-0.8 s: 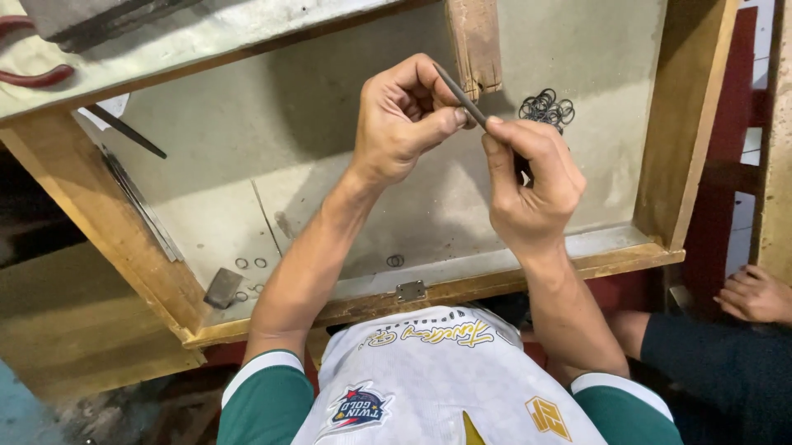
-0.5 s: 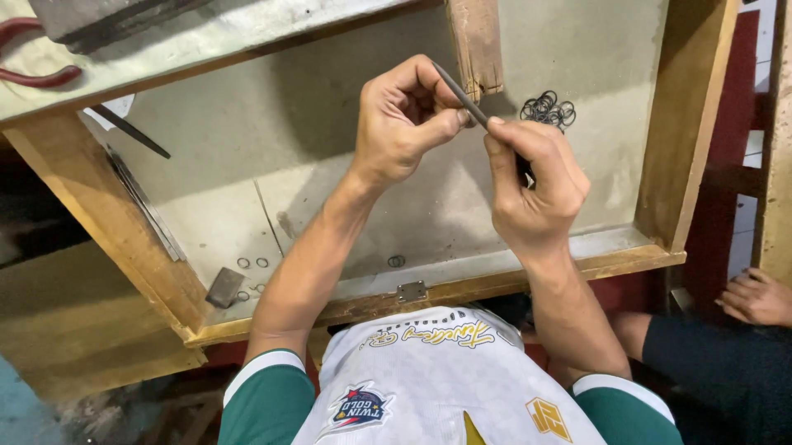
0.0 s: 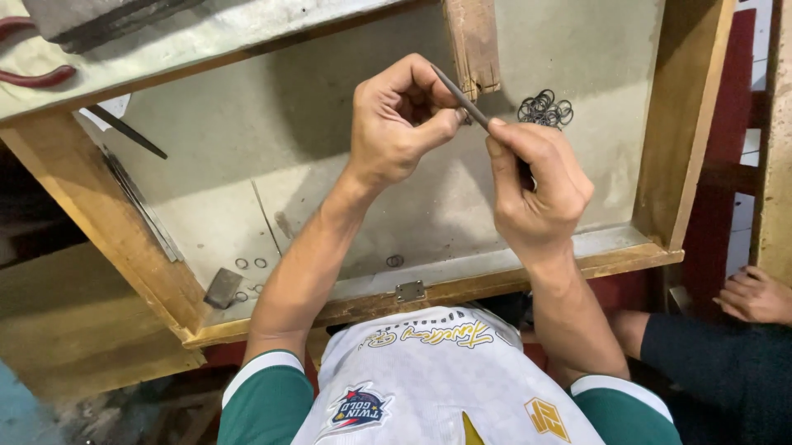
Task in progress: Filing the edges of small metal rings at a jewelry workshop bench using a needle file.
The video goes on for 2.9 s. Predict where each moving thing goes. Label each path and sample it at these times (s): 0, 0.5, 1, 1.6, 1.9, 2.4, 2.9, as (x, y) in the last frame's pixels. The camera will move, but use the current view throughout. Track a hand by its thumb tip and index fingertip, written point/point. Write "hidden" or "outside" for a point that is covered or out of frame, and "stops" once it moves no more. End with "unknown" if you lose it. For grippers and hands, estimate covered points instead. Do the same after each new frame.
dark needle file: (476, 115) (492, 125) (471, 102) (506, 138) (503, 141) (471, 105) (478, 113)
right hand: (497, 137)/(497, 127) (506, 139)/(507, 134) (494, 125)/(494, 115) (521, 154)/(521, 149) (513, 155)/(516, 150) (493, 126)/(491, 120) (499, 129)/(498, 125)

